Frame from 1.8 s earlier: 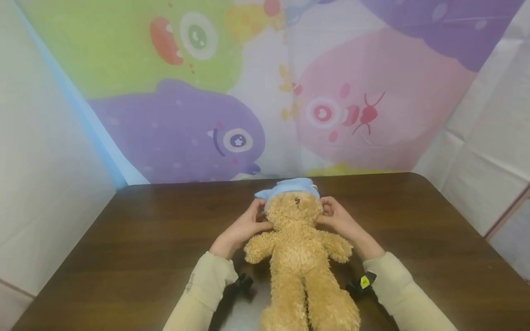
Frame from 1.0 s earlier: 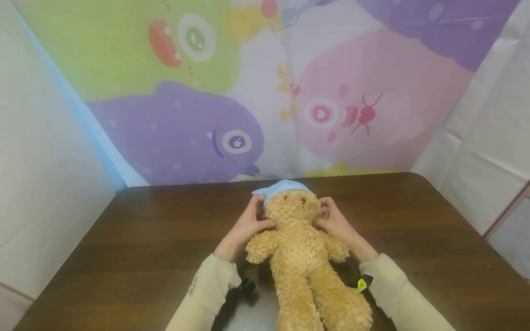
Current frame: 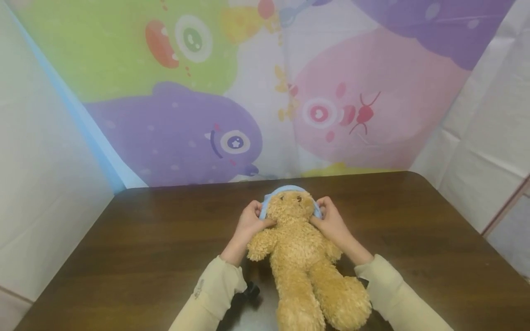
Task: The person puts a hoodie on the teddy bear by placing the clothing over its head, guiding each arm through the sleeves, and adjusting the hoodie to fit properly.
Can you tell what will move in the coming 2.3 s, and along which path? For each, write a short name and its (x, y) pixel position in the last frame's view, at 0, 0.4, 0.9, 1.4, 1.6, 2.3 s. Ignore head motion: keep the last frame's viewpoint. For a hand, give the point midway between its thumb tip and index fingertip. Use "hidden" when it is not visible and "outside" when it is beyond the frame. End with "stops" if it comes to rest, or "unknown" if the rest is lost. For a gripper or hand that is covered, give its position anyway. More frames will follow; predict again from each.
light blue hoodie: (287, 189) (290, 190) (288, 189) (285, 195) (283, 198) (293, 202)
tan teddy bear: (298, 249) (294, 249) (296, 247) (298, 254) (298, 255) (297, 264)
left hand: (267, 215) (264, 216) (268, 201) (273, 205) (273, 208) (282, 209)
right hand: (308, 210) (306, 208) (303, 199) (300, 204) stops

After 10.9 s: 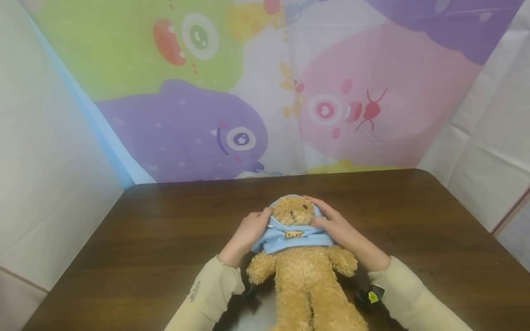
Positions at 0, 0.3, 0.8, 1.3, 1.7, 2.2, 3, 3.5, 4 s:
light blue hoodie: (295, 236) (297, 234) (301, 231) (298, 232) (300, 232) (300, 233) (302, 238) (300, 241) (302, 248)
tan teddy bear: (303, 266) (305, 264) (306, 260) (303, 260) (305, 260) (304, 261) (304, 267) (305, 267) (313, 271)
left hand: (270, 213) (268, 209) (273, 210) (264, 206) (273, 202) (274, 206) (272, 205) (274, 208) (276, 211)
right hand: (302, 206) (306, 204) (312, 201) (312, 204) (318, 202) (316, 208) (310, 206) (316, 209) (309, 206)

